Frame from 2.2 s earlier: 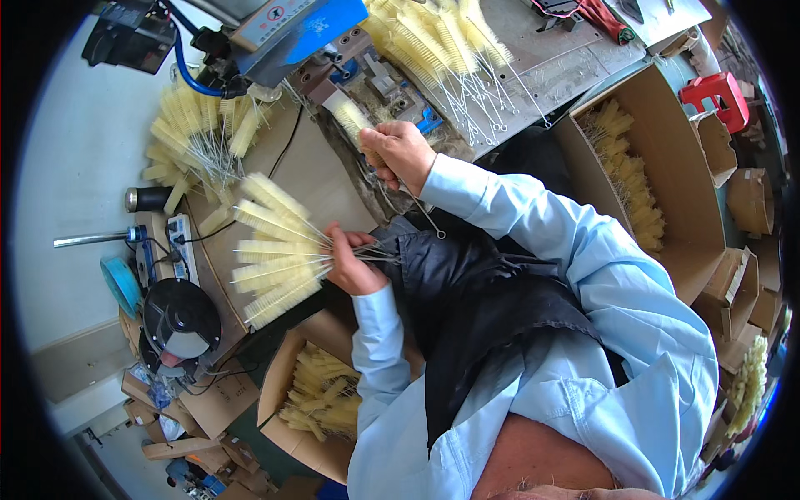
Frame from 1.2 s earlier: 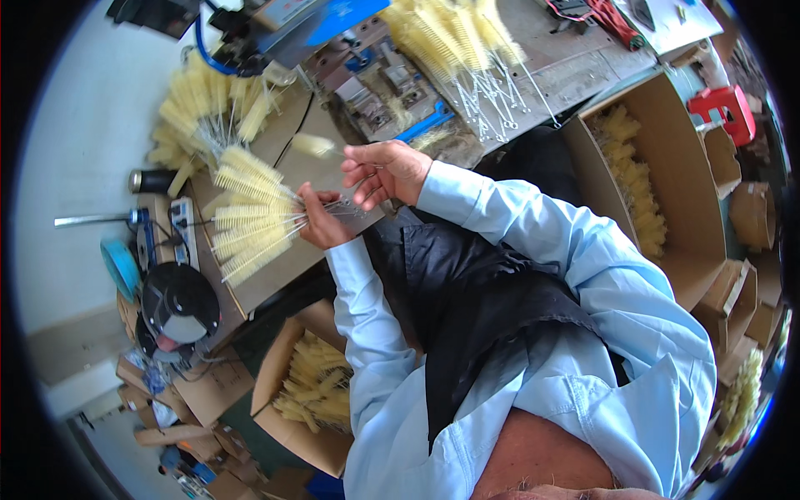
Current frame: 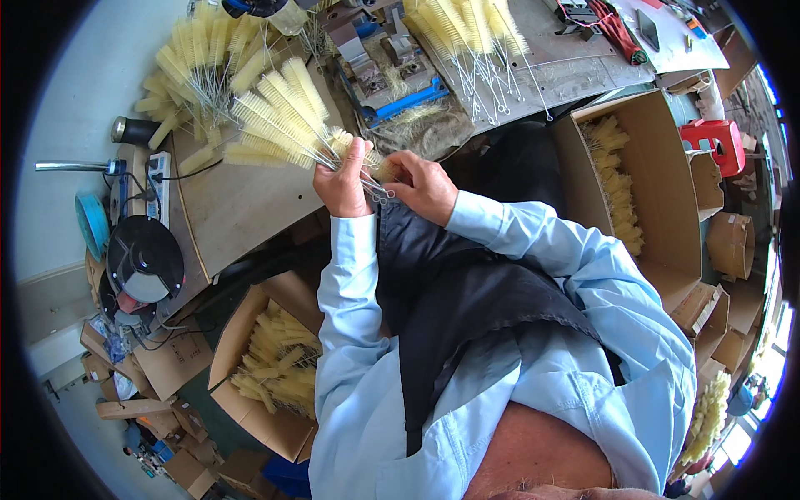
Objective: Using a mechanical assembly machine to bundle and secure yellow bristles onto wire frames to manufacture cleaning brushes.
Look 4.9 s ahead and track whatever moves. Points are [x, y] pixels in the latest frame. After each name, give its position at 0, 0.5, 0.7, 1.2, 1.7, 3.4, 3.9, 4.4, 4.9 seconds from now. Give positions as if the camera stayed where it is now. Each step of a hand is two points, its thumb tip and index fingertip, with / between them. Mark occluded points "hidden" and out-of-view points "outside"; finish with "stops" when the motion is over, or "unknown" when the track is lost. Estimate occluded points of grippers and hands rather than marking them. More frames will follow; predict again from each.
bunch of yellow wire brushes: [288, 125] [285, 131] [287, 125] [245, 151] [247, 149] [247, 151] [243, 155] [271, 150] [311, 149]
yellow wire-handled brush: [372, 164] [384, 178] [384, 170] [421, 97] [420, 84] [425, 81] [462, 51] hidden hidden
left hand: [359, 141]/[345, 134] [358, 150]/[348, 136] [363, 146]/[351, 136] [302, 143]/[298, 139] [301, 143]/[296, 141] [302, 145]/[302, 141] [297, 150]/[287, 140] [326, 159]/[326, 143] [374, 174]/[383, 165]
right hand: [388, 179]/[389, 159] [391, 172]/[393, 184] [383, 184]/[392, 172] [424, 88]/[428, 102] [423, 75]/[420, 86] [417, 74]/[424, 87] [456, 41]/[461, 58] [405, 81]/[414, 75] [349, 120]/[353, 132]

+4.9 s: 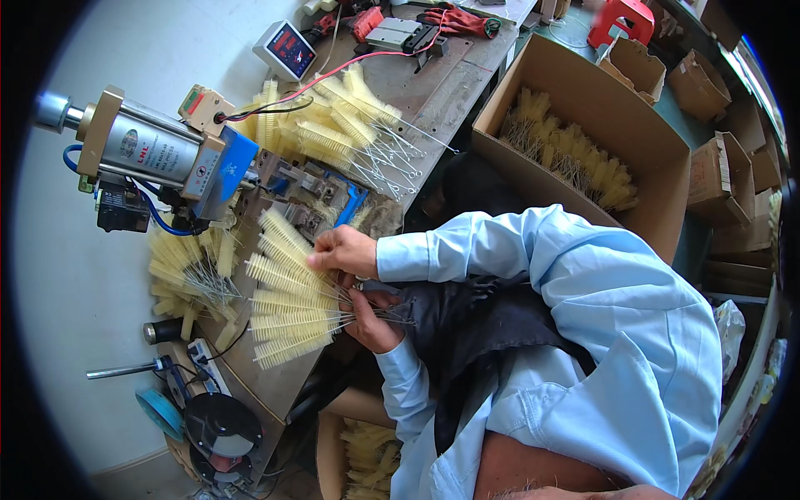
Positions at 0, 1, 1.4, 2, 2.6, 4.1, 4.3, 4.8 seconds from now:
bunch of yellow wire brushes: [295, 297] [276, 341] [258, 333] [255, 328] [258, 325] [256, 321] [256, 325] [265, 335]
yellow wire-handled brush: [306, 252] [333, 235] [321, 233] [294, 246] [300, 259] [340, 206] [345, 195] hidden
left hand: [348, 291]/[354, 279] [318, 315]/[319, 303] [291, 303]/[291, 295] [296, 298]/[296, 293] [296, 295]/[298, 289] [294, 295]/[288, 290] [293, 299]/[284, 293] [297, 307]/[296, 301]
right hand: [306, 265]/[318, 269] [316, 225]/[324, 238] [303, 216]/[310, 231] [293, 222]/[304, 242] [285, 246]/[292, 257] [326, 192]/[332, 208] [334, 181]/[338, 200] [327, 110]/[336, 100]

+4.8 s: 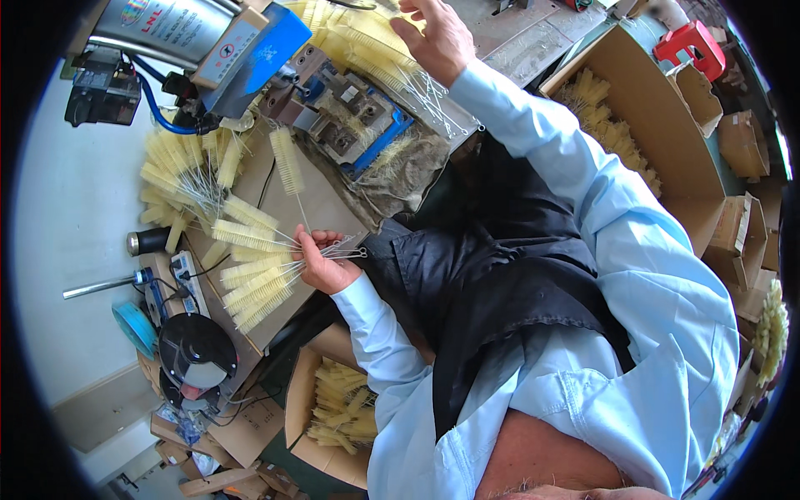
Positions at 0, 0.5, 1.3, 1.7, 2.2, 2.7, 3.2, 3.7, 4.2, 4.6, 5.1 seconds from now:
bunch of yellow wire brushes: [260, 260] [324, 260] [242, 254] [247, 246] stops
yellow wire-handled brush: [292, 181] [350, 178] [306, 132] [322, 167] [359, 153] [379, 127] [377, 125] [380, 122] stops
left hand: [302, 233]/[302, 226] [388, 241]/[386, 232] [294, 222]/[292, 214] [290, 219]/[292, 214] stops
right hand: [394, 19]/[405, 13] [331, 176]/[339, 191] [322, 117]/[320, 153] [310, 134]/[311, 164] [352, 143]/[358, 172] [372, 112]/[372, 142] [370, 108]/[372, 136] [373, 106]/[373, 131] [374, 105]/[375, 129] stops

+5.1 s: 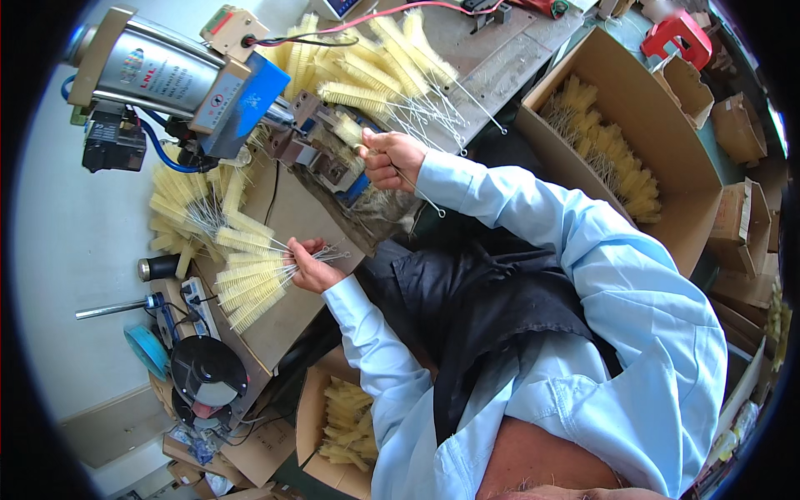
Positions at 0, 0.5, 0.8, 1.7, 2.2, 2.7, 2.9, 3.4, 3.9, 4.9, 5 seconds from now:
bunch of yellow wire brushes: [255, 269] [254, 269] [256, 267] [273, 242] [279, 248] [259, 274] [262, 274] [263, 273] [265, 274] [308, 317] [299, 323]
yellow wire-handled brush: [369, 147] [368, 149] [366, 147] [394, 221] [403, 240] [374, 149] [369, 149] [369, 148] hidden hidden hidden
yellow wire-handled brush: hidden hidden hidden hidden hidden hidden hidden hidden hidden [309, 241] [291, 250]
left hand: [291, 242]/[302, 245] [295, 243]/[299, 240] [294, 241]/[297, 238] [341, 222]/[330, 206] [359, 233]/[350, 224] [292, 242]/[294, 239] [295, 242]/[298, 240] [294, 244]/[297, 238] [297, 255]/[297, 241] [343, 280]/[352, 271] [329, 281]/[337, 273]
right hand: [364, 132]/[365, 153] [366, 131]/[369, 157] [363, 131]/[369, 155] [397, 204]/[414, 233] [392, 227]/[402, 252] [363, 138]/[373, 158] [358, 135]/[366, 154] [357, 136]/[365, 154] [357, 58]/[375, 36] [337, 183]/[346, 195] [334, 180]/[343, 191]

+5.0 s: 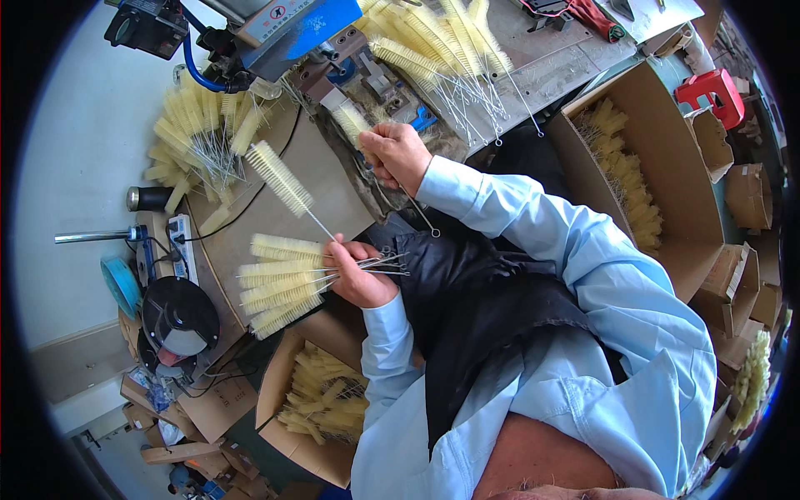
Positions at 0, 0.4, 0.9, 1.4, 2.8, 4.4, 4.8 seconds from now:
bunch of yellow wire brushes: [290, 280] [258, 251] [256, 235] [255, 233] [315, 242] [260, 231] [260, 231]
yellow wire-handled brush: [371, 146] [319, 108] [350, 152] [402, 117] hidden hidden hidden
yellow wire-handled brush: [298, 200] [261, 170] [276, 157] [277, 158] [344, 156] [356, 161] [394, 126]
left hand: [332, 241]/[341, 234] [294, 210]/[304, 203] [296, 197]/[303, 193] [296, 197]/[303, 194] [367, 218]/[373, 211] [302, 198]/[306, 190] unknown
right hand: [360, 136]/[366, 150] [356, 105]/[355, 134] [332, 140]/[334, 158] [399, 106]/[395, 136] [348, 164]/[358, 159] [347, 150]/[350, 177] [393, 114]/[389, 149]

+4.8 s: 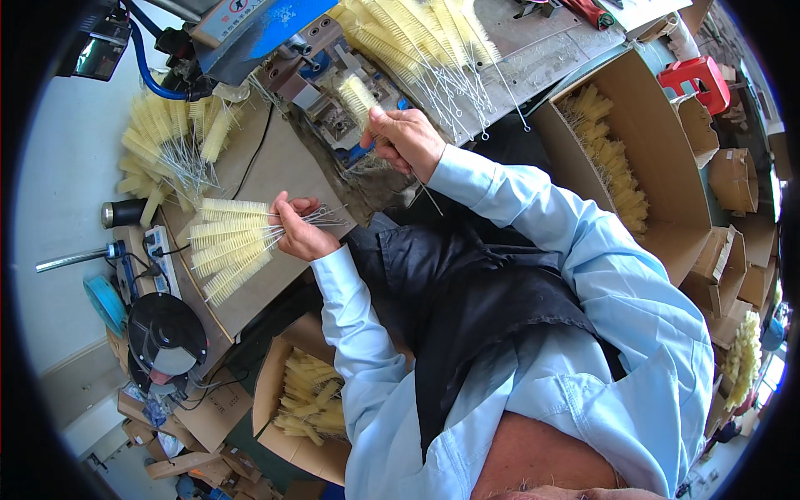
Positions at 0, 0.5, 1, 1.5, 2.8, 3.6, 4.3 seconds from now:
bunch of yellow wire brushes: [238, 241] [238, 241] [238, 241] [239, 236] [267, 221] [244, 225] [237, 229]
yellow wire-handled brush: [374, 121] [383, 111] [387, 109] [386, 111] [381, 188] [390, 110] [386, 108]
right hand: [373, 109]/[369, 146] [383, 97]/[379, 134] [379, 94]/[381, 126] [381, 93]/[384, 125] [392, 200]/[400, 189] [393, 105]/[391, 138] [378, 98]/[383, 124]

